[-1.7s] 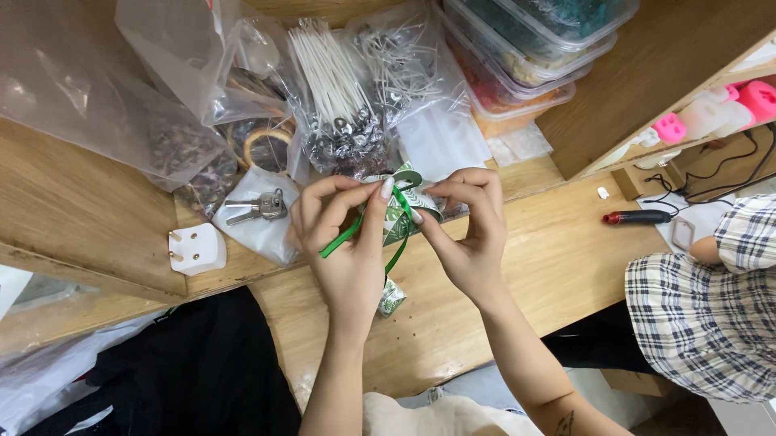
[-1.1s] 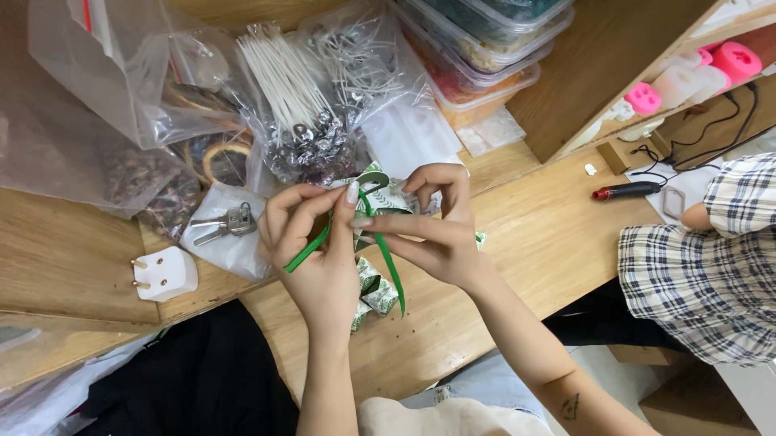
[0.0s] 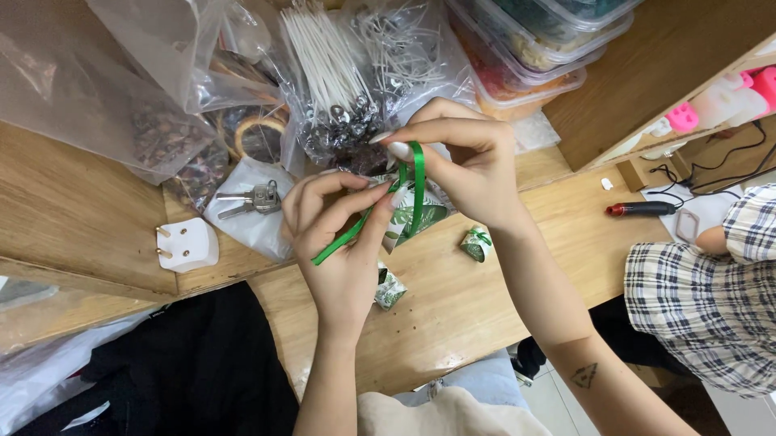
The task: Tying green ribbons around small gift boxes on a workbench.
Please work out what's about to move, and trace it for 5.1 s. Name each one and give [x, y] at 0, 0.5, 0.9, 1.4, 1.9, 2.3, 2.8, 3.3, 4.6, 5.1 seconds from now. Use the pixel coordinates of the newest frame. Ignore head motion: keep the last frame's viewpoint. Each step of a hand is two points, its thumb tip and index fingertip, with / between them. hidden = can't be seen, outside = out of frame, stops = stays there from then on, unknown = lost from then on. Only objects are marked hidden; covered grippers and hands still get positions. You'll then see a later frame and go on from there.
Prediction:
green and white leaf-print gift box: [412, 206] [423, 208] [427, 205] [429, 210] [424, 208] [416, 208] [424, 217] [452, 233] [438, 219] [451, 231]
green satin ribbon: [405, 173] [391, 181] [391, 178] [387, 182] [384, 181] [383, 172] [390, 186] [396, 192] [425, 147] [456, 173]
left hand: [394, 200]/[385, 189] [397, 201]/[387, 192] [397, 201]/[390, 192] [404, 198]/[395, 190] [394, 199]/[387, 192] [390, 202]/[386, 192] [391, 200]/[371, 183] [428, 212]/[400, 197] [413, 197]/[407, 189] [425, 207]/[417, 200]
right hand: [401, 151]/[391, 137] [384, 153]/[363, 139] [382, 155]/[361, 140] [380, 159]/[359, 145] [374, 156]/[356, 140] [375, 141]/[361, 135] [382, 153]/[369, 145] [385, 150]/[370, 144] [440, 58]/[422, 56] [645, 178]/[575, 155]

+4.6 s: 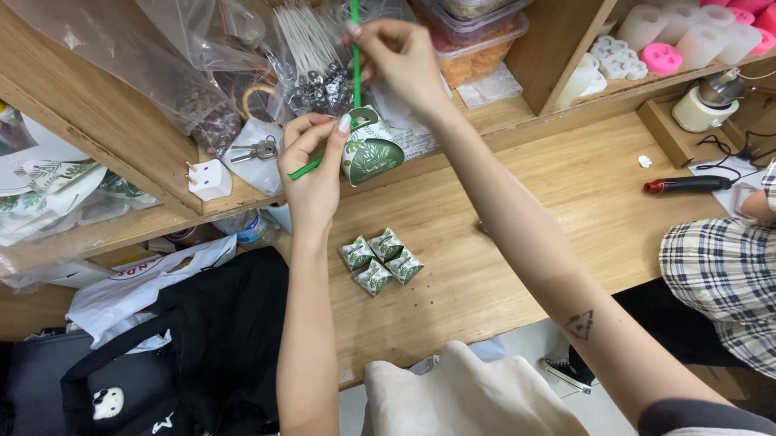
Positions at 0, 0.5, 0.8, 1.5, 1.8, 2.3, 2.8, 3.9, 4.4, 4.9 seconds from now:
green and white leaf-print gift box: [370, 148] [375, 153] [376, 153] [378, 152] [379, 157] [379, 155] [381, 156] [377, 160] stops
green satin ribbon: [356, 97] [370, 106] [373, 123] [366, 139] [370, 141] [369, 141] [368, 141] [378, 138] [361, 125] [352, 117]
left hand: [344, 128]/[344, 126] [350, 130]/[348, 130] [350, 132]/[347, 131] [352, 134]/[352, 133] [355, 137]/[351, 135] [354, 137]/[352, 135] [353, 138]/[352, 135] [354, 141]/[351, 138] [354, 145]/[348, 136] [347, 148]/[342, 136]
right hand: [358, 34]/[352, 38] [431, 54]/[410, 60] [477, 76]/[423, 83] [459, 108]/[389, 126] [435, 311]/[415, 289] [400, 160]/[395, 132] [381, 163]/[381, 132] [393, 145]/[393, 139] [362, 98]/[358, 92] [348, 93]/[344, 95]

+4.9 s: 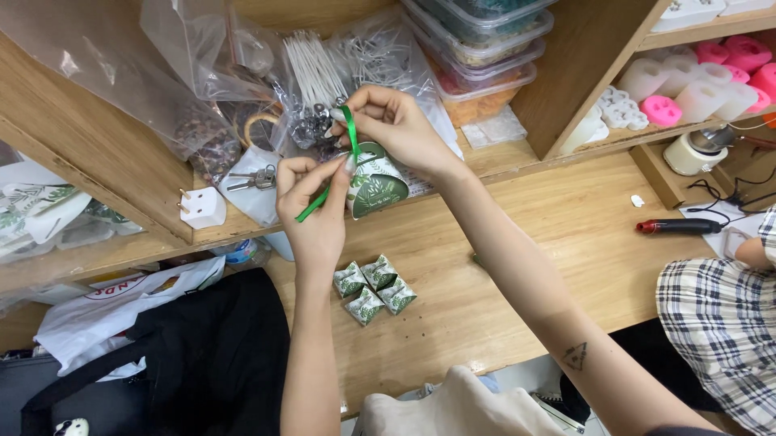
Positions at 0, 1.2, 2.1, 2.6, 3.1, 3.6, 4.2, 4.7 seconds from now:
green and white leaf-print gift box: [375, 183] [372, 175] [375, 181] [375, 177] [371, 175] [368, 174] [367, 173] [359, 175]
green satin ribbon: [353, 139] [357, 137] [356, 140] [360, 139] [354, 130] [361, 121] [361, 137] [360, 163]
left hand: [347, 169]/[342, 158] [339, 152]/[316, 123] [355, 156]/[336, 137] [355, 157]/[349, 138] [350, 152]/[345, 134] [347, 148]/[345, 143] stops
right hand: [350, 116]/[346, 117] [357, 110]/[354, 106] [343, 114]/[337, 112] [345, 111]/[341, 111] [345, 103]/[339, 96] [365, 77]/[390, 35] [439, 143]/[384, 124] [431, 172]/[380, 165]

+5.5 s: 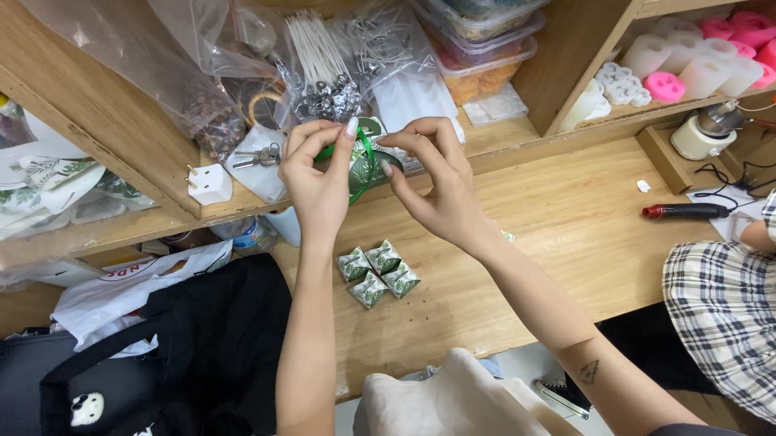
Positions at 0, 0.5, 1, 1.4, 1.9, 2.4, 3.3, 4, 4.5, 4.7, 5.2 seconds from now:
green satin ribbon: [364, 143] [361, 145] [388, 114] [366, 109] [367, 117] [360, 110] [357, 105] [359, 111] stops
left hand: [350, 133]/[346, 131] [350, 133]/[345, 132] [355, 137]/[350, 130] [360, 137]/[352, 126] [360, 135]/[349, 114] [356, 129]/[353, 120] [354, 123]/[346, 127] [358, 130]/[351, 133] stops
right hand: [394, 166]/[385, 141] [374, 167]/[367, 154] [387, 102]/[380, 95] [370, 84]/[368, 83] [362, 103]/[361, 101] [358, 104]/[361, 105] [465, 105]/[409, 107] [456, 117]/[400, 115] [463, 129]/[397, 131] [471, 111]/[403, 124] [474, 116]/[410, 116]

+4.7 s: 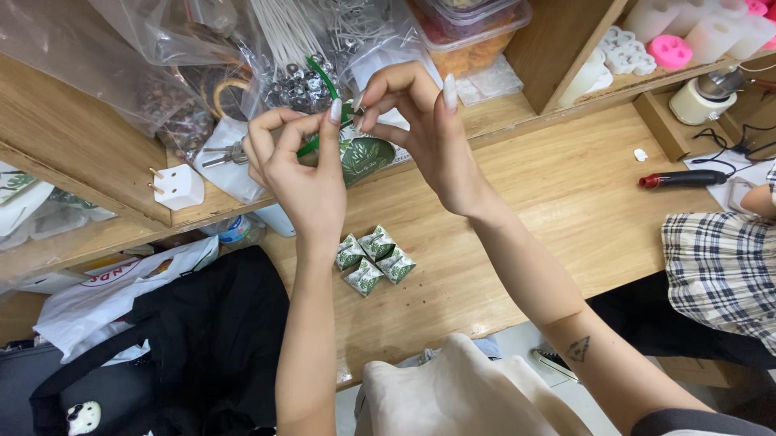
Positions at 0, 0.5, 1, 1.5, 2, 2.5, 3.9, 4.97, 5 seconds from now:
green and white leaf-print gift box: [363, 149] [362, 149] [362, 149] [358, 152] [356, 147] [352, 149] [356, 155] [344, 153] [344, 154]
green satin ribbon: [335, 97] [333, 96] [333, 94] [350, 142] [347, 139] [341, 141] [338, 111] stops
left hand: [336, 117]/[327, 122] [335, 118]/[326, 124] [336, 117]/[326, 124] [334, 124]/[324, 126] [330, 122]/[323, 126] [330, 120]/[322, 125] [336, 130]/[333, 110] [324, 110]/[312, 112] [324, 111]/[312, 112]
right hand: [454, 95]/[378, 110] [457, 100]/[386, 100] [447, 97]/[377, 87] [445, 249]/[410, 236] [381, 154]/[366, 123] [358, 164]/[351, 148] [347, 97]/[339, 92] [439, 106]/[434, 85] [446, 101]/[429, 85]

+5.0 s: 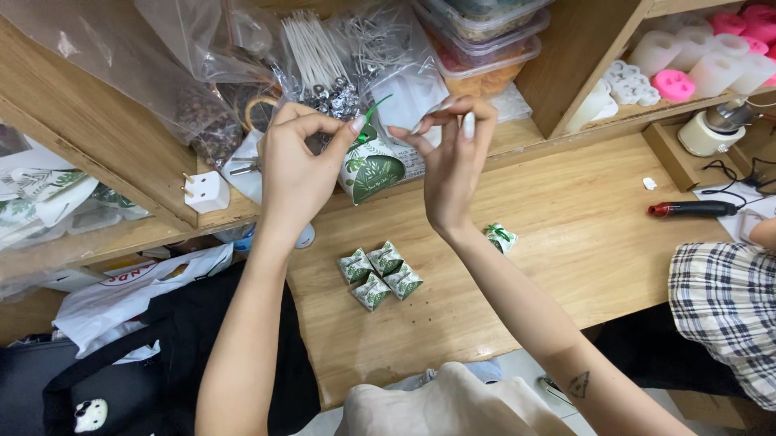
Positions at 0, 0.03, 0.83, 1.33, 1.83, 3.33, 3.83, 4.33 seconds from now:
green satin ribbon: [365, 125] [365, 125] [365, 122] [372, 125] [359, 148] [371, 112] [363, 121] [358, 127]
left hand: [355, 127]/[343, 128] [354, 127]/[343, 128] [356, 124]/[344, 125] [353, 128]/[343, 124] [348, 127]/[340, 124] [357, 136]/[349, 120] [359, 138]/[355, 124] [363, 141]/[363, 118]
right hand: [464, 127]/[459, 108] [471, 122]/[454, 107] [478, 82]/[415, 94] [462, 94]/[399, 106] [419, 216]/[408, 206] [385, 93]/[383, 93] [371, 100]/[368, 101] [363, 107]/[360, 106]

